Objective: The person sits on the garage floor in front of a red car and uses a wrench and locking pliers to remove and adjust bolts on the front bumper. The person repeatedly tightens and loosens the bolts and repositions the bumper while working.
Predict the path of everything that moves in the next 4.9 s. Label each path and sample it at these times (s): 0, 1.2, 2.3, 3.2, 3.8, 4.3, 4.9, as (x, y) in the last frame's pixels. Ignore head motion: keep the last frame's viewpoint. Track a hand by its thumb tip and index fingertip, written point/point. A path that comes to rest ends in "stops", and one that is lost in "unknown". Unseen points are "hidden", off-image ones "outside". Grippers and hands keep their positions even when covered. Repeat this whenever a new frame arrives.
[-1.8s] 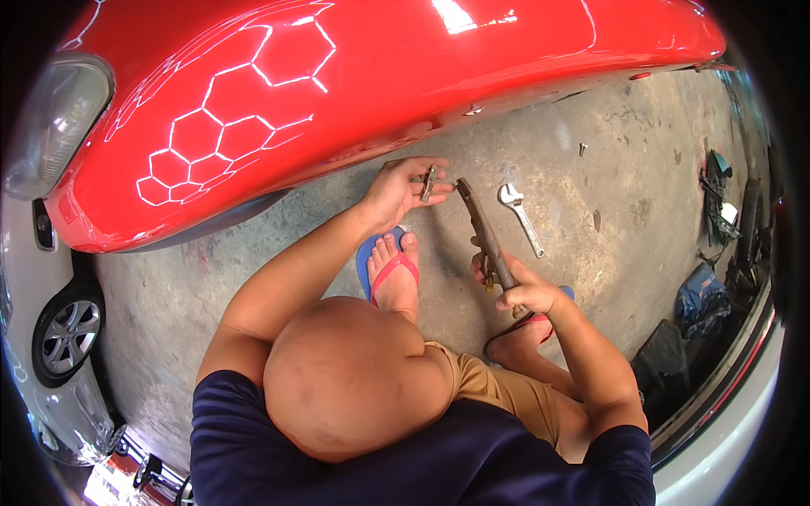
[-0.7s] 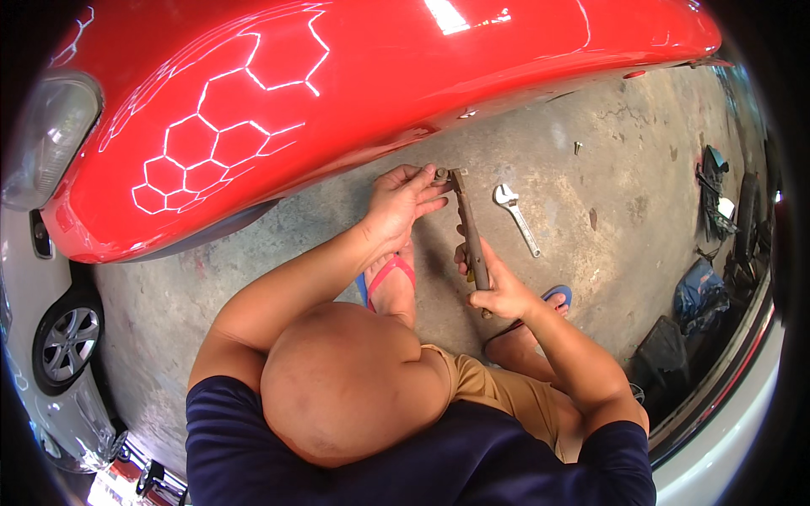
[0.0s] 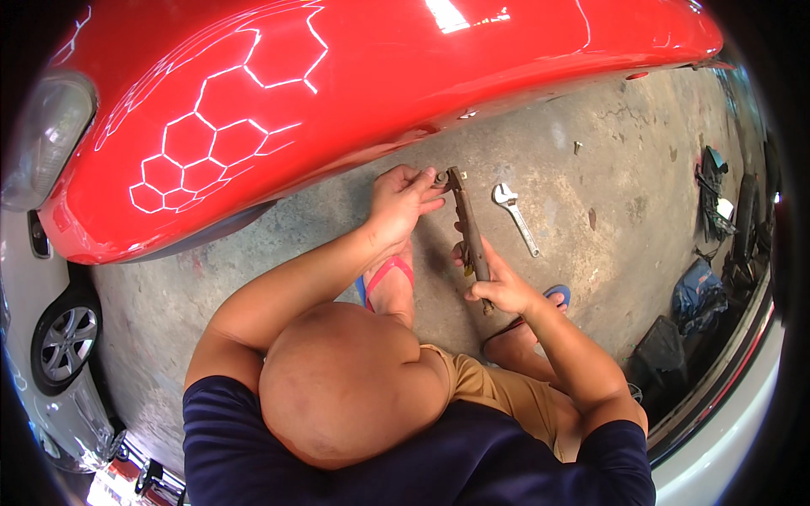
rusty locking pliers: (470, 234) (464, 235) (389, 227) (395, 251) (393, 241) (392, 229) (390, 217)
silver adjustable wrench: (516, 218) (516, 218) (508, 244) (501, 263) (496, 270) (504, 254) (499, 244)
small metal bracket with bolt: (448, 178) (462, 182) (440, 243) (451, 268) (449, 259) (449, 237) (443, 219)
left hand: (432, 167)/(429, 180) (475, 239)/(475, 225) (388, 244)/(390, 229) (390, 266)/(402, 253) (389, 261)/(395, 243) (395, 247)/(394, 226) (405, 235)/(391, 216)
right hand: (471, 293)/(458, 229) (469, 248)/(445, 270) (496, 254)/(504, 241) (482, 279)/(498, 265) (475, 278)/(481, 274) (483, 257)/(485, 257) (478, 247)/(478, 250)

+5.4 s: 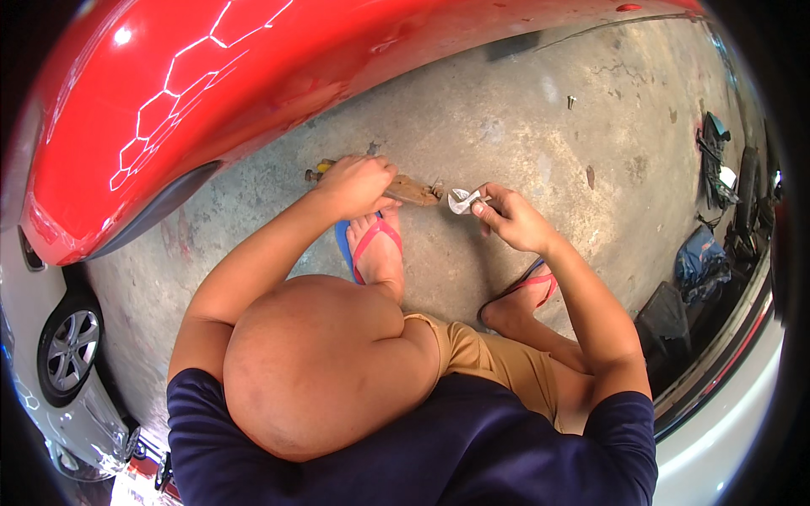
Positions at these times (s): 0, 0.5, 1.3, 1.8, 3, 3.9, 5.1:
rusty locking pliers: (377, 182) (379, 179) (386, 209) (394, 215) (385, 206) (396, 194) (430, 270)
silver adjustable wrench: (491, 202) (494, 204) (495, 227) (484, 248) (475, 252) (469, 251) (523, 306)
small metal bracket with bolt: (435, 190) (438, 192) (438, 243) (427, 262) (422, 257) (422, 253) (469, 336)
left hand: (392, 204)/(382, 181) (393, 204)/(386, 180) (393, 235)/(381, 212) (390, 240)/(388, 225) (383, 236)/(382, 213) (396, 239)/(392, 212) (424, 316)/(422, 249)
right hand: (471, 203)/(476, 214) (471, 208)/(482, 222) (462, 247)/(483, 235) (464, 256)/(481, 266) (460, 260)/(457, 261) (453, 263)/(457, 267) (514, 319)/(534, 302)

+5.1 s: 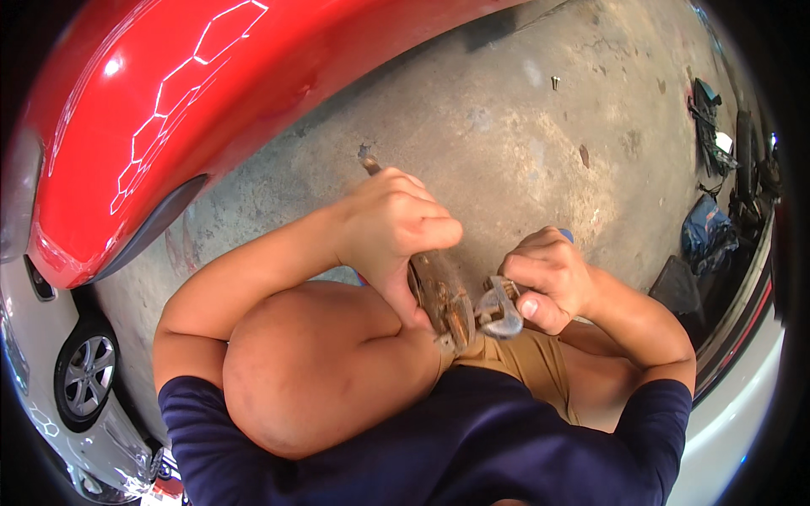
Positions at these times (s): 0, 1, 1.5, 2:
rusty locking pliers: (424, 259) (404, 148) (392, 172) (382, 167)
silver adjustable wrench: (521, 288) (486, 177) (495, 214) (483, 195)
small metal bracket with bolt: (468, 323) (442, 135) (441, 173) (413, 159)
left hand: (423, 306)/(412, 240) (439, 158)/(420, 153) (416, 167)/(397, 159) (407, 169)/(412, 153)
right hand: (513, 301)/(533, 283) (509, 152)/(471, 211) (499, 172)/(490, 235) (511, 167)/(468, 220)

